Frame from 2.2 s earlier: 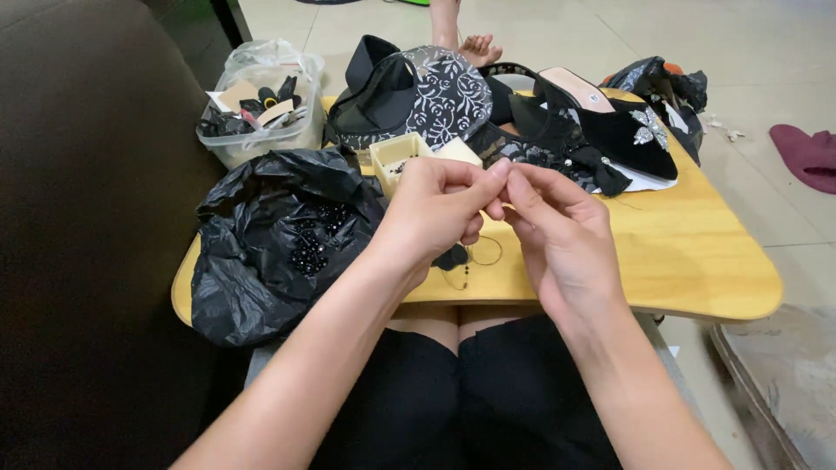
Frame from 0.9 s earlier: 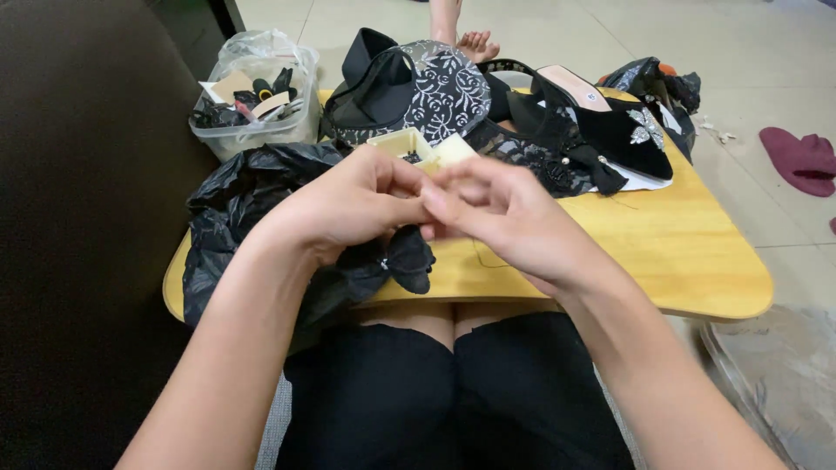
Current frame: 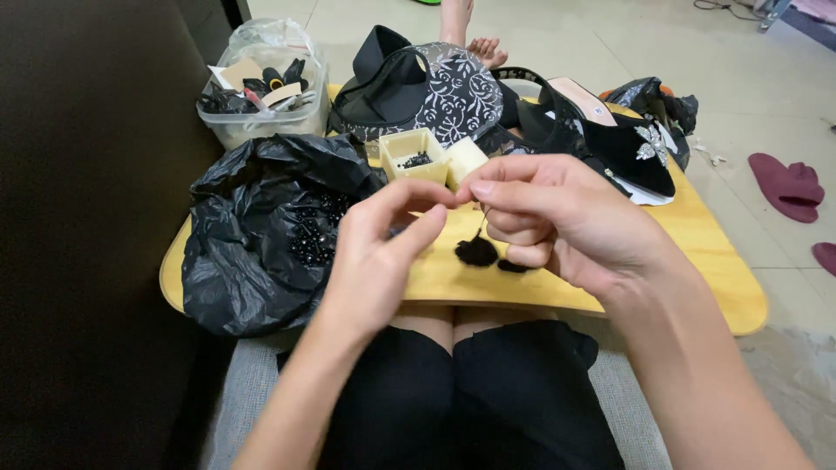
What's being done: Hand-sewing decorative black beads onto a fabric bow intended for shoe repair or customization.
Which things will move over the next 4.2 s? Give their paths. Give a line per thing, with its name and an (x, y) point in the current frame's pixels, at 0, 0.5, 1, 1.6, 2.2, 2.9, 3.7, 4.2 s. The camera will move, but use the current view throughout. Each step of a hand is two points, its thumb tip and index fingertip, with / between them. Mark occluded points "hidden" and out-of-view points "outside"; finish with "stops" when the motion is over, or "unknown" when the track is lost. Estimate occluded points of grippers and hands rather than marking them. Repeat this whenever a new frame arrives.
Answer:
black beaded fabric bow: (494, 257) (470, 251) (480, 244) (475, 237) (489, 231) (486, 230) (324, 154) (264, 139)
sewing needle with black thread: (460, 196) (488, 207) (480, 203) (479, 199) (488, 194) (486, 195) (584, 148) (684, 128)
left hand: (438, 219)/(454, 207) (471, 236)/(474, 236) (473, 223)/(474, 211) (467, 216)/(468, 214) (479, 213)/(483, 206) (475, 206)/(482, 208) (278, 146)/(276, 127) (216, 134)/(214, 124)
right hand: (483, 190)/(465, 202) (506, 205)/(500, 209) (497, 211)/(491, 213) (490, 206)/(488, 202) (501, 201)/(501, 197) (497, 204)/(501, 196) (605, 152)/(609, 174) (714, 123)/(704, 123)

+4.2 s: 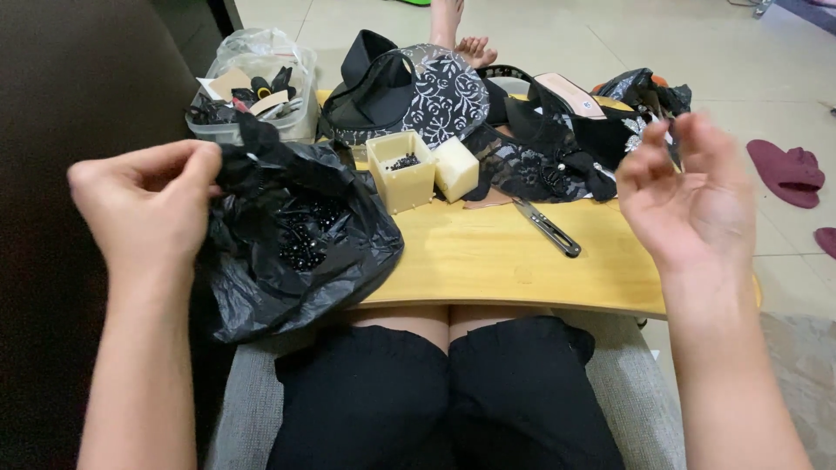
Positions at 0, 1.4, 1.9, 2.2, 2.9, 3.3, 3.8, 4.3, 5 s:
black beaded fabric bow: (249, 155) (408, 176) (407, 180) (406, 184) (425, 194) (436, 215) (362, 259) (288, 254) (373, 244)
sewing needle with black thread: (671, 127) (405, 175) (406, 175) (408, 175) (425, 168) (440, 172) (643, 135) (658, 159) (442, 226)
left hand: (204, 151)/(202, 141) (379, 180)/(387, 163) (381, 181)/(387, 169) (387, 181)/(388, 166) (411, 198)/(420, 175) (414, 228)/(419, 207) (327, 234)/(336, 245) (259, 228)/(271, 241) (357, 212)/(369, 205)
right hand: (701, 121)/(691, 121) (424, 187)/(404, 201) (428, 187)/(408, 207) (428, 188)/(408, 205) (433, 175)/(449, 173) (448, 185)/(438, 177) (657, 130)/(646, 144) (676, 160)/(664, 168) (464, 226)/(447, 226)

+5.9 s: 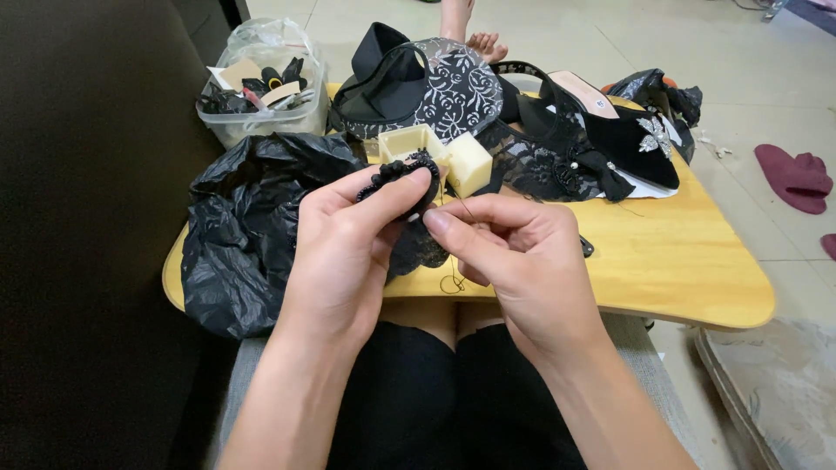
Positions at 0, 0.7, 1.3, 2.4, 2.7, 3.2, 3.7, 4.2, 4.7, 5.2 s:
black beaded fabric bow: (413, 214) (415, 232) (419, 236) (428, 236) (431, 236) (425, 238) (427, 239) stops
sewing needle with black thread: (432, 208) (458, 177) (460, 182) (460, 187) stops
left hand: (412, 184)/(429, 173) (417, 195)/(436, 185) (424, 199)/(443, 193) (430, 200)/(448, 195) (434, 200)/(449, 195) (428, 199)/(448, 195) (432, 201)/(451, 195) stops
right hand: (444, 226)/(437, 219) (465, 179)/(461, 177) (468, 180)/(467, 183) (461, 194)/(459, 194) (461, 202)/(458, 190) (471, 193)/(467, 186) (468, 194)/(467, 192) (468, 194)/(467, 193) (461, 198)/(462, 194) (466, 197)/(467, 188)

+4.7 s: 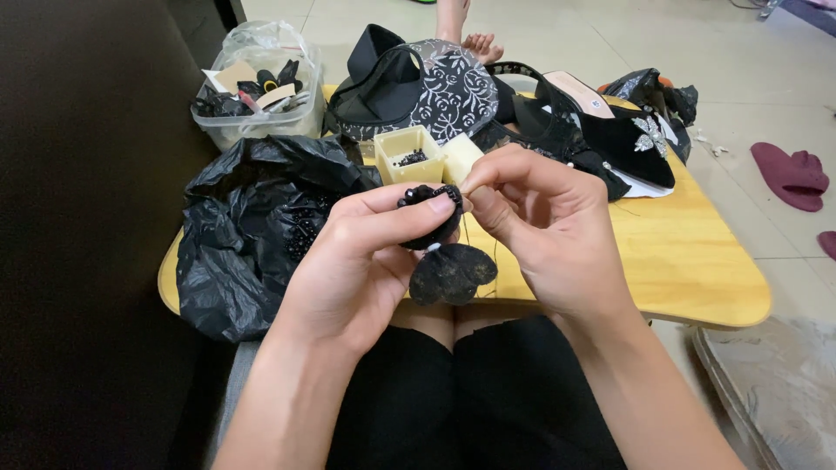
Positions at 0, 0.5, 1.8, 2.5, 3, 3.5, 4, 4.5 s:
black beaded fabric bow: (436, 245) (433, 245) (434, 246) (433, 243) (394, 244) (236, 232) (385, 279) (389, 279)
sewing needle with black thread: (464, 195) (464, 193) (464, 195) (464, 192) (537, 165) (644, 144) (434, 224) (447, 220)
left hand: (430, 208)/(457, 201) (430, 206)/(454, 202) (434, 208)/(454, 207) (436, 209)/(456, 202) (409, 225)/(404, 217) (262, 236)/(264, 227) (403, 254)/(413, 259) (408, 252)/(416, 262)
right hand: (462, 201)/(463, 197) (467, 199)/(467, 191) (465, 202)/(467, 198) (469, 203)/(464, 176) (567, 153)/(556, 144) (657, 140)/(652, 141) (443, 224)/(431, 225) (456, 218)/(445, 221)

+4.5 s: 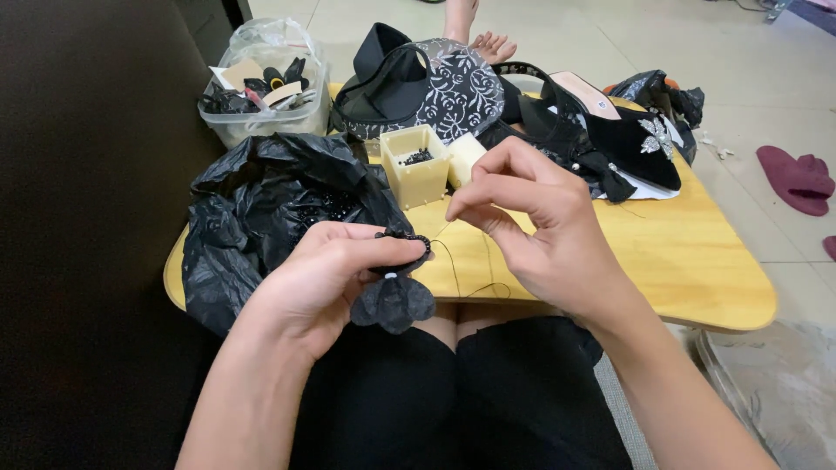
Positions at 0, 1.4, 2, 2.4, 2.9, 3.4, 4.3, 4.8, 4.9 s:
black beaded fabric bow: (392, 275) (404, 279) (425, 252) (353, 210) (302, 199) (410, 219) (440, 279) stops
sewing needle with black thread: (451, 217) (443, 237) (432, 224) (555, 186) (616, 231) (410, 200) (440, 245) stops
left hand: (411, 249)/(419, 259) (422, 253)/(427, 262) (419, 221)/(423, 219) (335, 180)/(337, 172) (277, 163)/(281, 157) (401, 217)/(386, 188) (424, 246)/(430, 254) (426, 241)/(419, 245) (422, 241)/(417, 243)
right hand: (460, 215)/(449, 218) (457, 242)/(442, 235) (438, 234)/(445, 228) (569, 190)/(564, 185) (626, 233)/(631, 234) (411, 220)/(396, 211) (456, 249)/(456, 259) (457, 246)/(466, 260) (461, 242)/(471, 260)

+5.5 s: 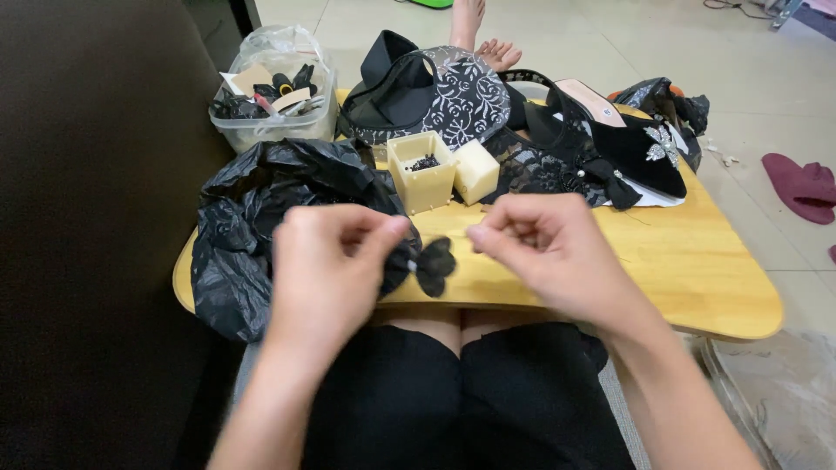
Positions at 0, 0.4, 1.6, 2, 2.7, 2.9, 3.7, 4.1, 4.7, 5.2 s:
black beaded fabric bow: (413, 265) (220, 223) (442, 247) stops
sewing needle with black thread: (464, 235) (591, 186) (666, 156) (409, 216) (302, 253) (307, 261) (348, 242) (338, 243) (338, 244) (330, 261)
black plastic bag of beads: (285, 231) (285, 231) (285, 231) (285, 231) (304, 252) (305, 251) (315, 249) stops
left hand: (393, 229)/(390, 229) (182, 191)/(185, 201) (422, 212)/(412, 198) (247, 208)/(182, 208) (283, 268)/(249, 258) (281, 268)/(249, 261) (286, 247)/(275, 252) (327, 260)/(290, 261) (297, 249)/(289, 255) (296, 252)/(294, 254)
right hand: (472, 237)/(477, 252) (597, 189)/(591, 207) (675, 153)/(658, 180) (421, 219)/(411, 214) (313, 260)/(309, 251) (317, 265)/(313, 258) (368, 249)/(362, 242) (352, 251)/(351, 243) (350, 254)/(351, 246) (343, 268)/(339, 265)

